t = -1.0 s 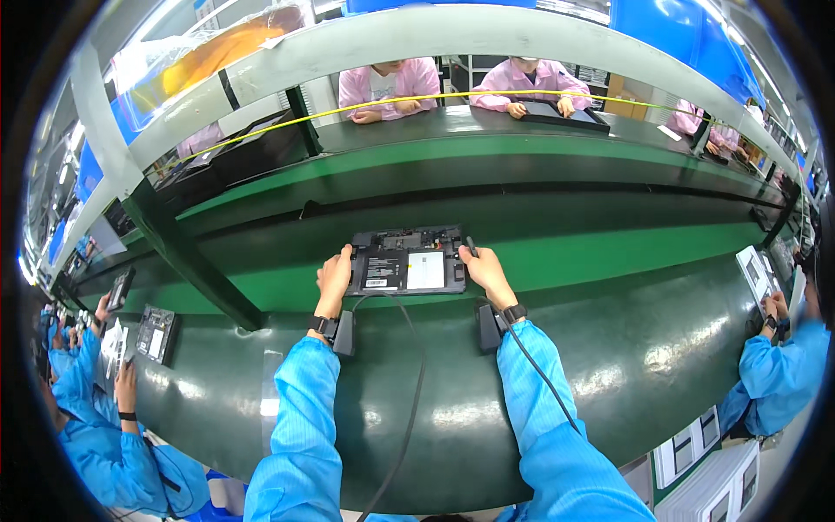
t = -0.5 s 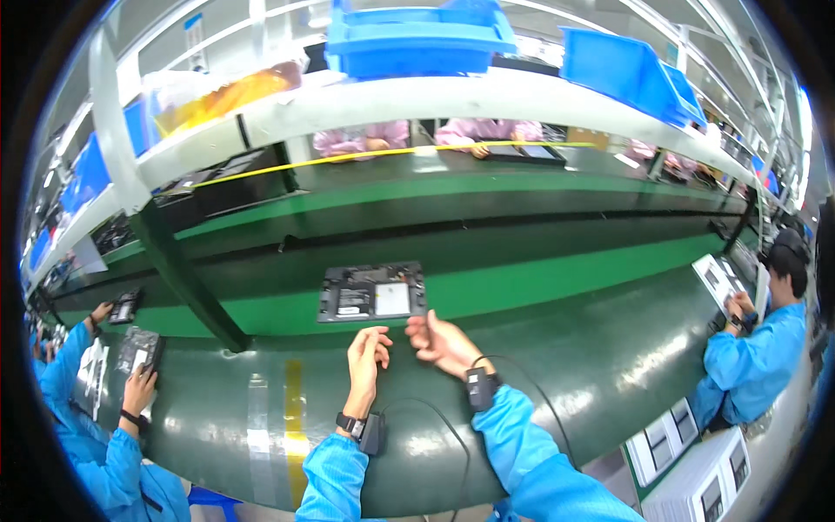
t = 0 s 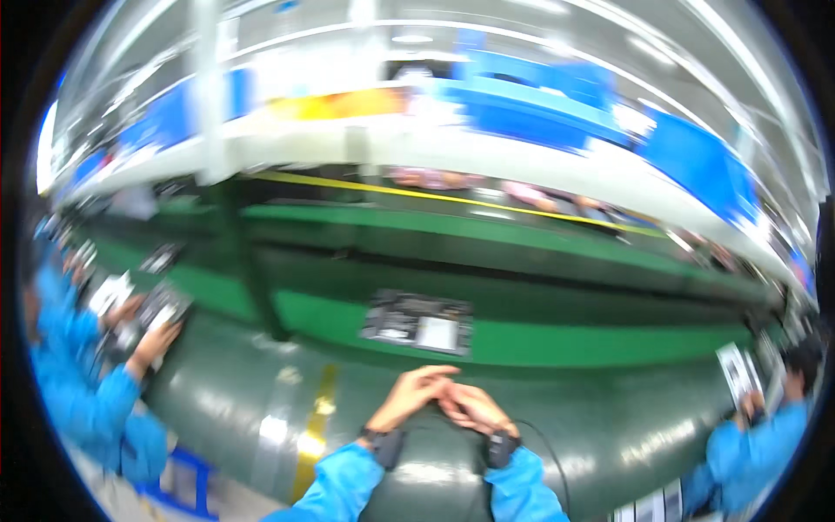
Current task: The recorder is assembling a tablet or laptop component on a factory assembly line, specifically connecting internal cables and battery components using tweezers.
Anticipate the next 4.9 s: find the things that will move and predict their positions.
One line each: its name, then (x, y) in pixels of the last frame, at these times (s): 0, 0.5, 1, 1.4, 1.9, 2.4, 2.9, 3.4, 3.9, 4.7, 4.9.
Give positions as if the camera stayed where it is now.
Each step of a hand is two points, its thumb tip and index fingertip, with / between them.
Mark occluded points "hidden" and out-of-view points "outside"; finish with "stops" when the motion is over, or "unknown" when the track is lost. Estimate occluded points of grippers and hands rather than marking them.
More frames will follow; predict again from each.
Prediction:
black tweezers: (472, 372) (475, 372) (467, 387) (462, 378) (434, 379) (449, 379) (444, 372) (444, 379) (436, 368) (455, 381) (459, 383)
left hand: (443, 383)/(449, 369) (456, 379)/(454, 376) (461, 384)/(460, 386) (455, 385)/(455, 383) (440, 388)/(438, 387) (439, 380)/(442, 379) (432, 374)/(433, 369) (434, 376)/(431, 373) (431, 372)/(431, 367) (440, 379)/(437, 381) (441, 376)/(440, 384)
right hand: (448, 386)/(439, 400) (481, 368)/(474, 366) (471, 376)/(467, 383) (462, 374)/(458, 378) (447, 372)/(451, 383) (453, 373)/(450, 377) (449, 369)/(448, 370) (445, 376)/(445, 377) (449, 373)/(445, 368) (447, 376)/(442, 378) (448, 377)/(439, 383)

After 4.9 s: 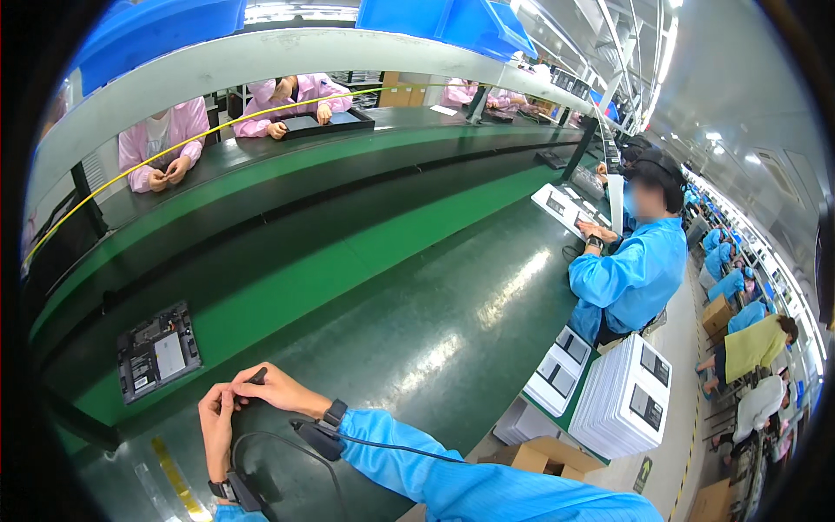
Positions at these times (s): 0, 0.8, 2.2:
black tweezers: (250, 382) (253, 393) (269, 376)
left hand: (230, 387)/(238, 393) (232, 390)/(245, 411) (245, 378)/(262, 391)
right hand: (233, 386)/(233, 396) (240, 391)/(237, 402) (261, 374)/(254, 375)

